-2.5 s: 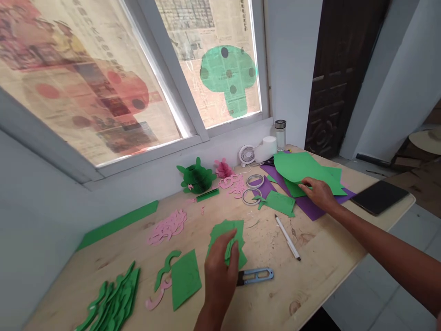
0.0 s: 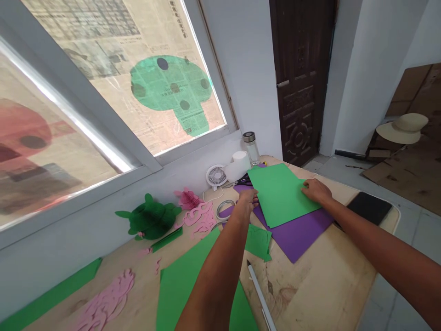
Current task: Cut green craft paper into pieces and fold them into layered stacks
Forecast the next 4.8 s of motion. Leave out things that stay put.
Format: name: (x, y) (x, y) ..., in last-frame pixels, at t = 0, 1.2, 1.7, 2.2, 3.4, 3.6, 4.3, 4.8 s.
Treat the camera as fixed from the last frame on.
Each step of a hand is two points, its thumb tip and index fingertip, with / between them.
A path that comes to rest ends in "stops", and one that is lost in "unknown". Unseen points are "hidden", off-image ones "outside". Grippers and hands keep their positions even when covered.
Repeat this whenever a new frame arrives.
left hand: (257, 187)/(256, 190) (277, 208)/(270, 183) (277, 211)/(271, 187) (279, 212)/(270, 188) (277, 212)/(268, 189) (278, 212)/(267, 189) (266, 197)/(257, 194) (264, 201)/(260, 202)
right hand: (302, 189)/(304, 187) (283, 180)/(281, 182) (270, 182)/(269, 186) stops

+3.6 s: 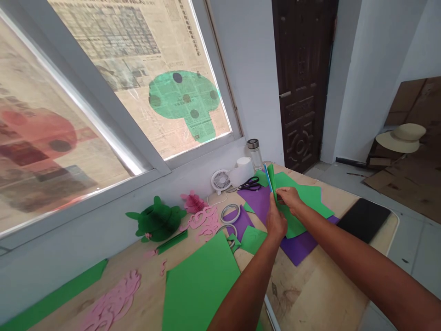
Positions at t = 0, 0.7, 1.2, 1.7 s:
left hand: (281, 216)/(271, 194) (270, 201)/(260, 199) (267, 206)/(263, 206) (279, 200)/(278, 198)

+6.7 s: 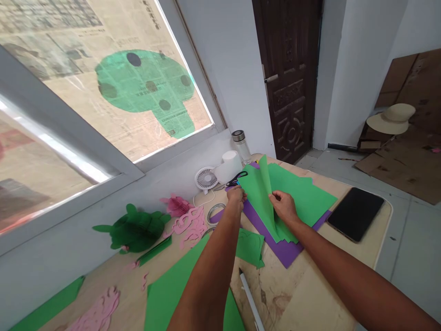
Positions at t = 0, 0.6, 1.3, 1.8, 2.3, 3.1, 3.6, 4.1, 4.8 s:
stack of green paper sheets: (272, 200) (273, 200) (274, 200) (277, 199) (278, 195) (268, 195) (273, 196) (286, 245) (286, 239)
left hand: (243, 184)/(241, 186) (248, 188)/(244, 188) (249, 188)/(244, 188) (257, 180)/(255, 184) unknown
right hand: (270, 195)/(271, 202) (270, 195)/(272, 204) (268, 197)/(268, 204) (267, 197)/(266, 203) (268, 197)/(265, 195) (312, 192)/(304, 182) (329, 190)/(323, 179) (328, 220)/(320, 199) (326, 220)/(320, 206)

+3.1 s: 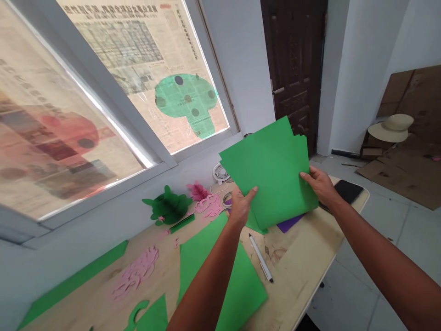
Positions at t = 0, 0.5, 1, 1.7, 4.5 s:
stack of green paper sheets: (270, 175) (273, 170) (280, 202) (281, 202) (208, 211)
left hand: (258, 187)/(254, 178) (252, 182)/(251, 178) (263, 207)/(254, 195) (266, 210)/(260, 203) (188, 209)/(185, 203)
right hand: (300, 173)/(296, 169) (307, 167)/(305, 162) (307, 187)/(305, 177) (308, 190)/(306, 184) (301, 187)/(302, 184)

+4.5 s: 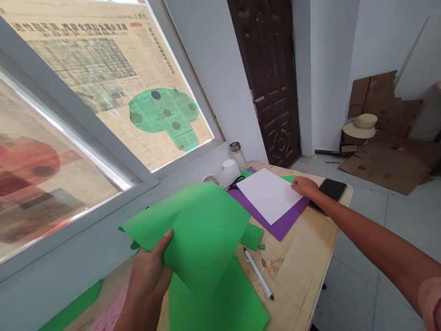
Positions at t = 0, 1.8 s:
stack of green paper sheets: (196, 230) (213, 230)
purple paper sheet: (277, 219) (285, 210)
left hand: (173, 231)/(169, 225) (191, 224)/(189, 215)
right hand: (291, 189)/(292, 186) (284, 172)/(286, 169)

